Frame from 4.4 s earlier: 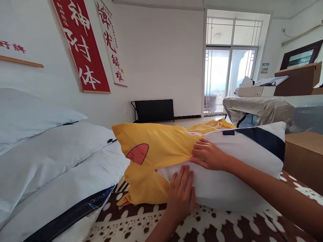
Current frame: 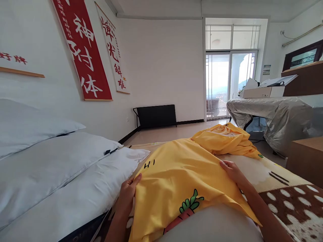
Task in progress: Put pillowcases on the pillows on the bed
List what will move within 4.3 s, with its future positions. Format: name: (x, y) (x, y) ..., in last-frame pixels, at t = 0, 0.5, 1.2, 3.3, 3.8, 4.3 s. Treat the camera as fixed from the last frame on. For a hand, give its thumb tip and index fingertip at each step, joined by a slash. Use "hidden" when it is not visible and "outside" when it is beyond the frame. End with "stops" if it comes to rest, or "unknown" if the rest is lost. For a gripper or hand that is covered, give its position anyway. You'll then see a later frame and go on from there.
yellow cartoon pillowcase: (182, 182) (179, 181) (181, 173) (175, 167) (177, 177) (173, 160)
left hand: (146, 176)/(146, 179) (141, 185)/(134, 195) (175, 212)/(172, 179) (118, 186)/(116, 191) (96, 237)/(108, 241) (131, 152)/(129, 155)
right hand: (218, 162)/(217, 169) (221, 172)/(224, 177) (208, 181)/(201, 165) (236, 153)/(234, 153) (245, 155)/(243, 155) (221, 140)/(221, 144)

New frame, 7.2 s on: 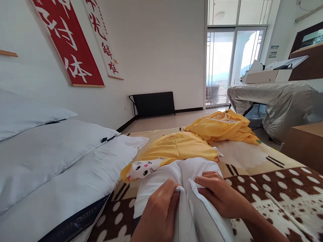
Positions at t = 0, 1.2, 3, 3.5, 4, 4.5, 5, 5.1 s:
yellow cartoon pillowcase: (174, 149) (163, 146) (172, 151) (182, 153) (178, 151) (178, 149) (181, 146) (181, 145)
white pillow with navy stripe: (184, 195) (181, 189) (202, 195) (207, 214) (211, 209) (202, 201) (212, 181) (212, 180)
left hand: (179, 199)/(182, 212) (159, 164)/(154, 178) (185, 171)/(188, 172) (194, 168)/(192, 167) (193, 158)/(196, 157) (189, 156)/(188, 158) (198, 163)/(192, 158) (195, 162)/(192, 161)

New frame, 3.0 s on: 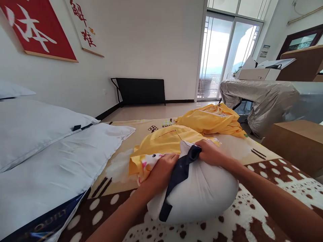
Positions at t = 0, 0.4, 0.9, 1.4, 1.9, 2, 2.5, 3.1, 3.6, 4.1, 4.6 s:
yellow cartoon pillowcase: (164, 143) (174, 145) (170, 143) (170, 141) (174, 138) (175, 137) (176, 142) (178, 144) (192, 133) (190, 119) (199, 118)
white pillow with navy stripe: (194, 188) (199, 207) (203, 203) (196, 196) (207, 175) (207, 175) (214, 182) (233, 189) (232, 176) (244, 163) (248, 157)
left hand: (178, 165)/(180, 166) (188, 161)/(185, 160) (187, 151)/(189, 150) (183, 149)/(182, 151) (194, 156)/(186, 151) (190, 156)/(186, 154) (187, 169)/(191, 166) (195, 172)/(201, 171) (193, 162)/(199, 150) (210, 135)/(211, 135) (225, 141)/(226, 142)
right hand: (203, 156)/(200, 158) (218, 195)/(205, 181) (216, 183)/(207, 175) (192, 167)/(188, 163) (212, 143)/(210, 143) (213, 141)/(212, 143) (216, 144)/(217, 139) (207, 206)/(199, 177) (224, 171)/(219, 143) (241, 164)/(234, 143) (225, 140)/(226, 133)

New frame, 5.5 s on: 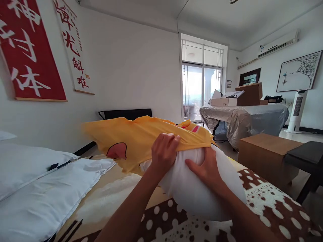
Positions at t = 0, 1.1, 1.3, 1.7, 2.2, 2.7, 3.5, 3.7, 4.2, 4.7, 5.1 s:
yellow cartoon pillowcase: (146, 138) (128, 163) (125, 168) (121, 171) (133, 134) (110, 154) (136, 156) (150, 148) (152, 152) (152, 153) (105, 156)
white pillow with navy stripe: (199, 182) (190, 187) (189, 188) (192, 189) (188, 179) (176, 169) (190, 179) (192, 179) (198, 176) (198, 177) (185, 171)

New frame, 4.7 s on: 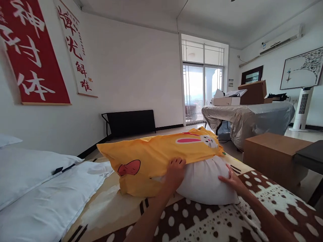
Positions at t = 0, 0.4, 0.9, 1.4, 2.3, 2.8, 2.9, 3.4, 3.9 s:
yellow cartoon pillowcase: (156, 156) (109, 162) (109, 230) (128, 217) (139, 216) (140, 220) (144, 217) (143, 209) (143, 215)
white pillow with navy stripe: (204, 180) (192, 176) (169, 183) (155, 167) (160, 170) (163, 171) (163, 172) (166, 174) (159, 176)
left hand: (183, 164)/(185, 166) (170, 131)/(168, 139) (165, 167)/(164, 165) (163, 156)/(177, 148) (175, 166)/(178, 171) unknown
right hand: (217, 177)/(217, 167) (218, 164)/(221, 149) (197, 165)/(193, 152) (187, 161)/(186, 160) (186, 188)/(183, 191) (193, 191)/(196, 196) (192, 193)/(196, 197) (185, 180)/(190, 182) (170, 171)/(173, 177)

